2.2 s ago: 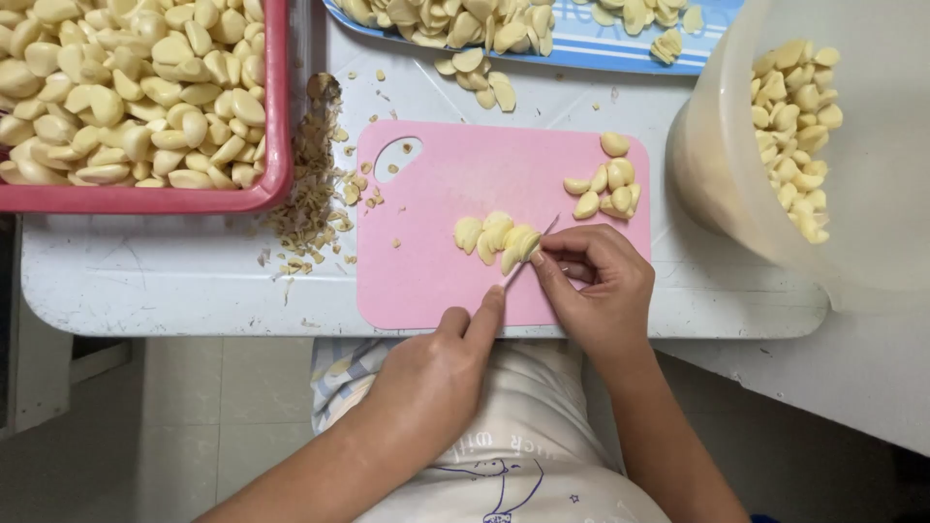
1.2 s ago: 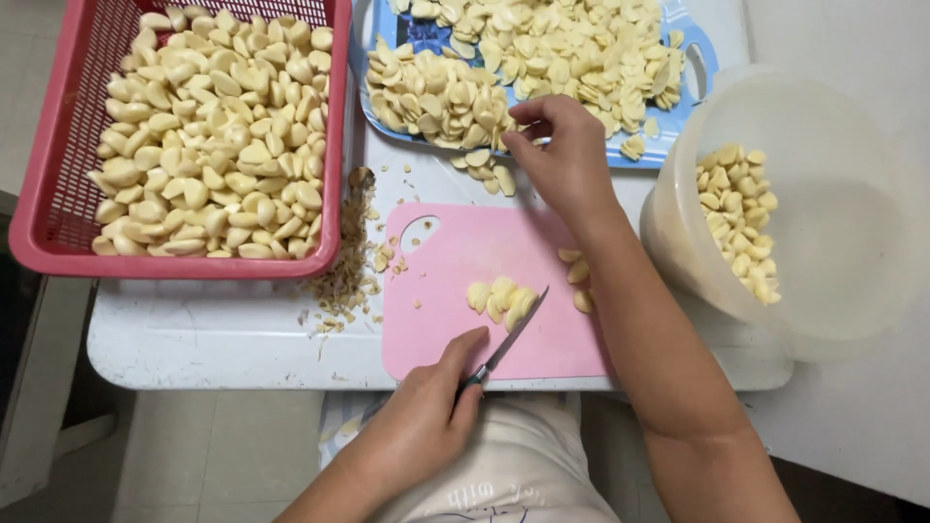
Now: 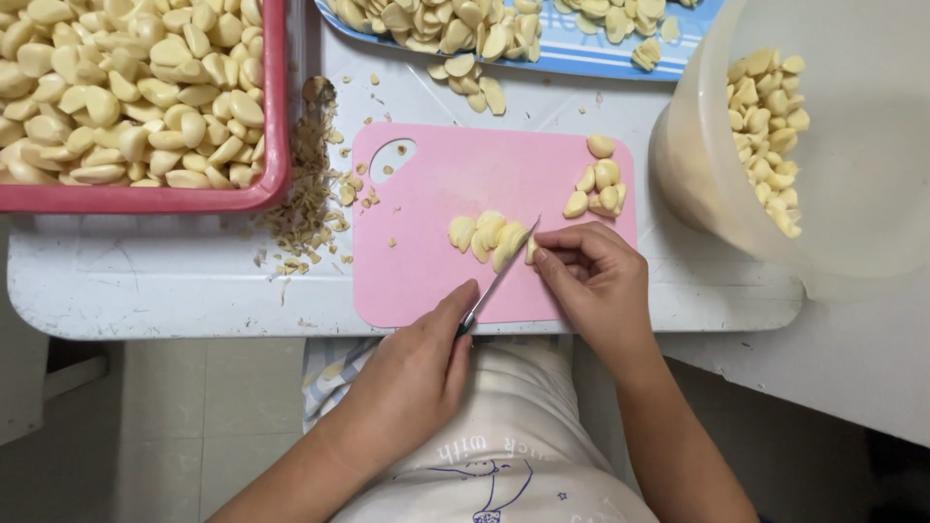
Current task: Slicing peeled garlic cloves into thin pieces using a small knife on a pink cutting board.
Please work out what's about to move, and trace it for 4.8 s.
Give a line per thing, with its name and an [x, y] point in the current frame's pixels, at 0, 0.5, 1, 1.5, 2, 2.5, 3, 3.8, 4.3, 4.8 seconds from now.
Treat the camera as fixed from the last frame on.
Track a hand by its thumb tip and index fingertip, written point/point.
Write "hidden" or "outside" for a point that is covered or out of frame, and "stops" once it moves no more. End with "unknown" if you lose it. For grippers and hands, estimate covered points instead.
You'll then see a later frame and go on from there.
small knife: [498, 276] [511, 261] [513, 266] stops
left hand: [465, 341]/[475, 285] [469, 349]/[479, 289] [466, 359]/[480, 296] [466, 361]/[480, 296] [465, 367]/[481, 297] [462, 367]/[481, 299] [467, 354]/[487, 291] [462, 367]/[483, 295] [469, 353]/[487, 290] [466, 363]/[486, 292]

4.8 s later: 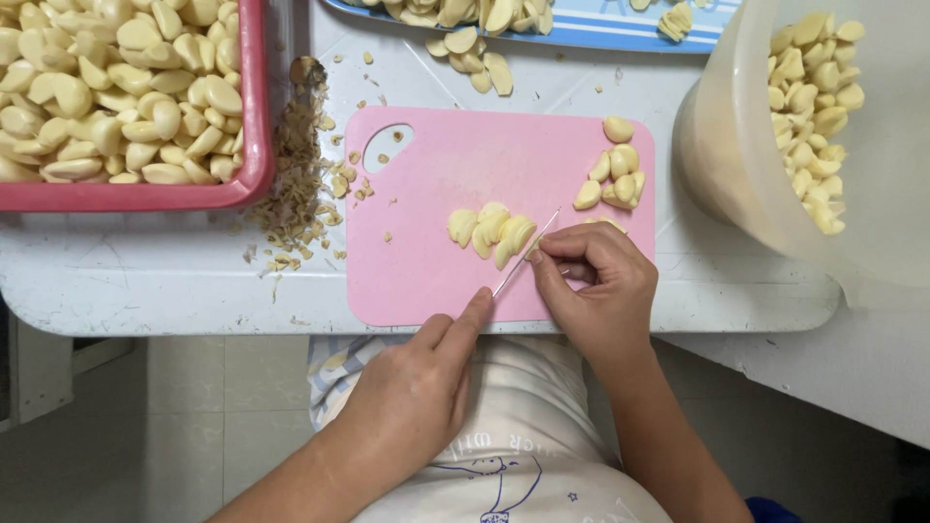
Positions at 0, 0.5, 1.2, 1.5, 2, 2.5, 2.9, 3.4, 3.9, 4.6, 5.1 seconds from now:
small knife: [522, 259] [521, 255] [523, 259] [521, 262] [521, 259] [524, 260] [524, 261] [516, 263] [519, 271] [520, 258] [507, 273]
peeled garlic clove: [532, 247] [531, 245] [531, 247] [531, 246] [531, 248] [531, 248] [530, 246] [533, 247] [534, 248] [531, 250] [531, 53]
left hand: [463, 365]/[485, 291] [463, 363]/[485, 289] [464, 368]/[485, 291] [466, 368]/[485, 294] [446, 362]/[483, 290] [465, 367]/[488, 292] [465, 369]/[485, 293] [461, 358]/[482, 289] [455, 376]/[482, 297] [457, 358]/[482, 286] [467, 344]/[477, 276]
right hand: [540, 251]/[544, 251] [537, 251]/[541, 249] [540, 250]/[543, 252] [540, 251]/[543, 256] [543, 253]/[543, 255] [542, 252]/[543, 256] [542, 251]/[543, 257] [544, 255]/[547, 257] [545, 254]/[545, 260] [537, 257]/[539, 247] [536, 67]/[533, 42]

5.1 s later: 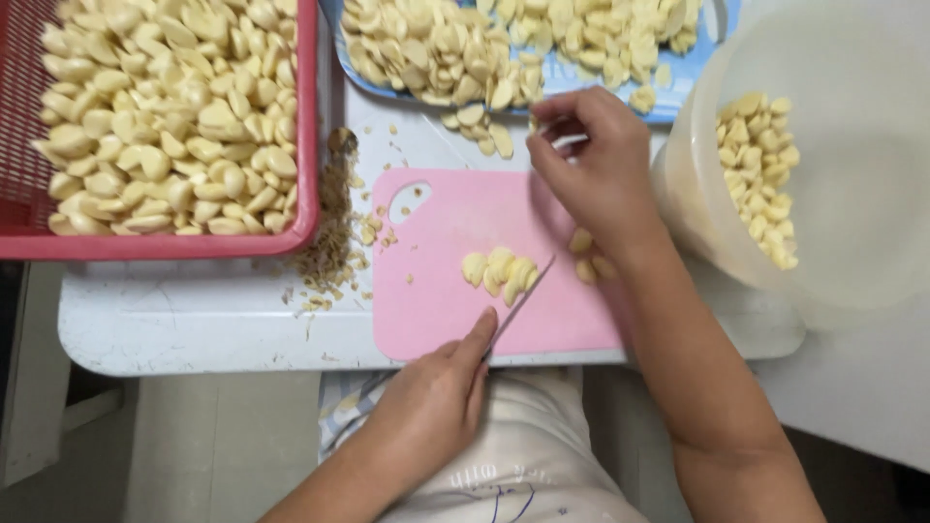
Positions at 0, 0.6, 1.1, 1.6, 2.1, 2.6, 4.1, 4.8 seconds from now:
small knife: [517, 305] [518, 305] [515, 308] [523, 300] [529, 294] [531, 294] [534, 287] [524, 295]
peeled garlic clove: [581, 241] [578, 242] [558, 280] [546, 281] stops
right hand: [537, 135]/[535, 117] [589, 251]/[569, 241] [564, 285]/[559, 265] [546, 291]/[548, 274] [544, 294]/[553, 279] stops

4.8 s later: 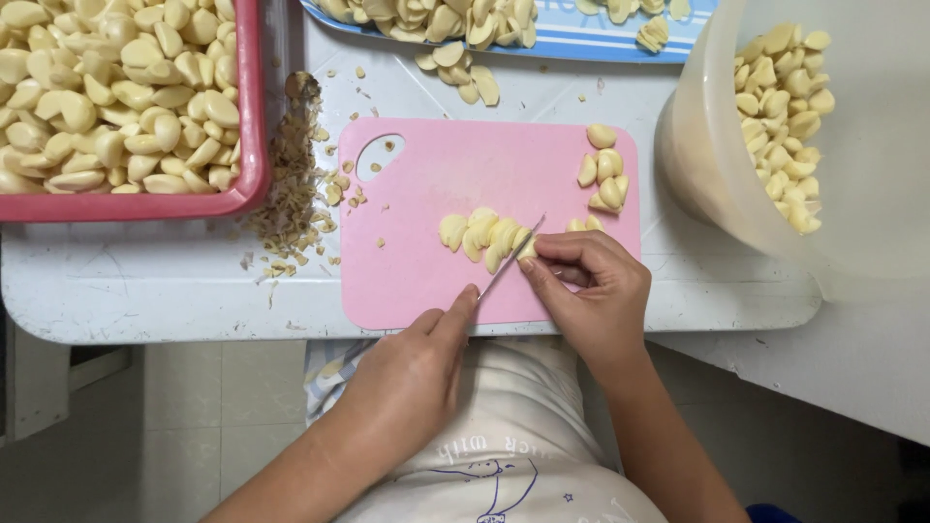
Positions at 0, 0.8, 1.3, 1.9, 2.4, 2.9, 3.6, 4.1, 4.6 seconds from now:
small knife: [507, 261] [513, 267] [516, 264] [528, 242] [508, 264] [511, 269] [513, 265] [521, 256] [532, 237]
left hand: [452, 353]/[469, 286] [451, 369]/[472, 295] [454, 365]/[475, 292] [467, 345]/[491, 269] [439, 367]/[469, 289] [454, 370]/[471, 299] [451, 366]/[473, 294] [457, 358]/[481, 285] [466, 338]/[497, 262]

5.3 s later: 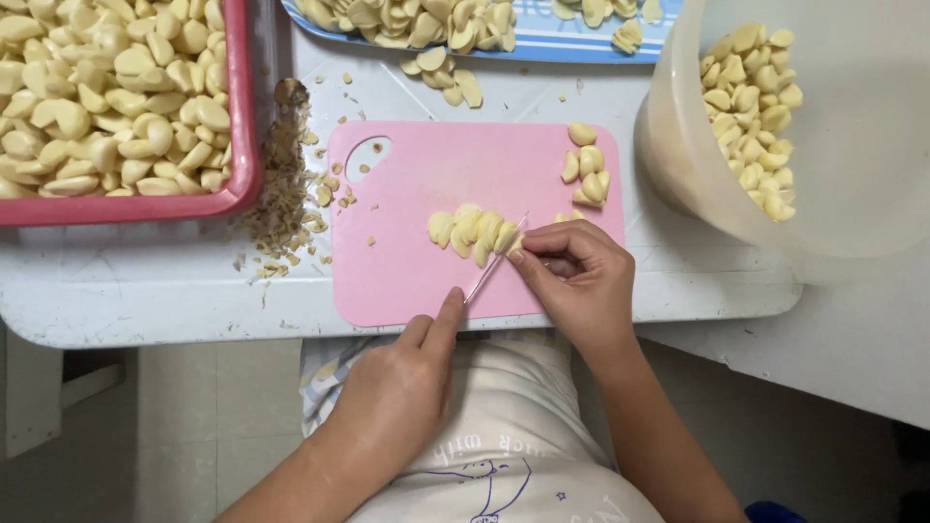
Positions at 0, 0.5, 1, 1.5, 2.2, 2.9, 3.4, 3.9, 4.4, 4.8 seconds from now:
small knife: [493, 264] [492, 275] [500, 266] [509, 252] [490, 270] [502, 265] [503, 264] [508, 256] [509, 246] [506, 259]
left hand: [432, 366]/[454, 291] [431, 375]/[453, 302] [442, 366]/[462, 294] [449, 358]/[472, 281] [435, 367]/[455, 295] [446, 363]/[462, 293] [445, 367]/[464, 292] [453, 353]/[470, 284] [453, 346]/[473, 273] [446, 361]/[466, 290]

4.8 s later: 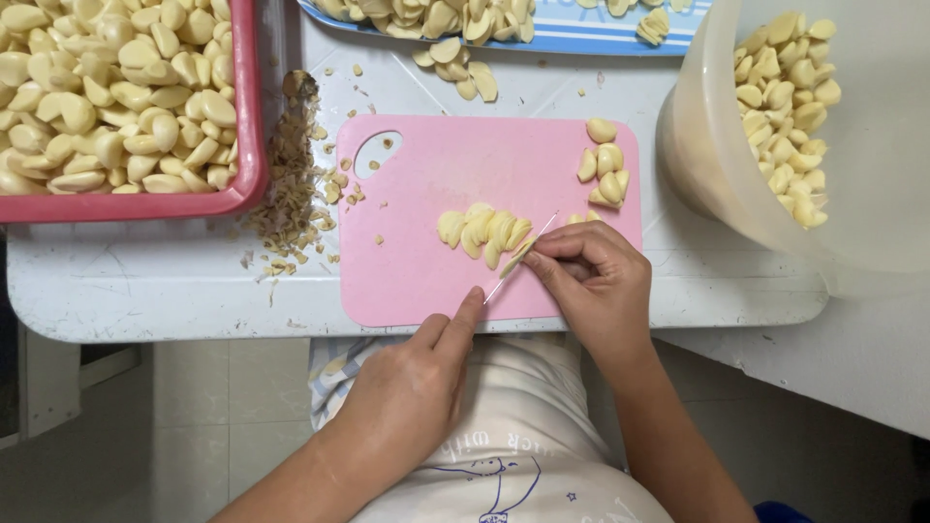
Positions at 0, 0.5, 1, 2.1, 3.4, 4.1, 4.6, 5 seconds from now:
small knife: [517, 260] [517, 262] [524, 253] [501, 258] [501, 265] [494, 254] [509, 261] [515, 260]
peeled garlic clove: [519, 256] [521, 253] [522, 251] [540, 222] hidden hidden hidden hidden
peeled garlic clove: [587, 166] [587, 166] [587, 166] [587, 166] [571, 173] [555, 236] [530, 249] [530, 247]
left hand: [454, 363]/[476, 291] [457, 362]/[477, 290] [452, 358]/[481, 282] [452, 335]/[471, 267] [462, 331]/[475, 260] [458, 327]/[461, 257] [464, 347]/[474, 286] [460, 356]/[476, 290]
right hand: [527, 254]/[538, 258] [527, 253]/[538, 254] [528, 254]/[537, 257] [538, 234]/[549, 210] [577, 181]/[572, 162] [555, 257]/[561, 217] [531, 258]/[538, 246] [529, 255]/[538, 246]

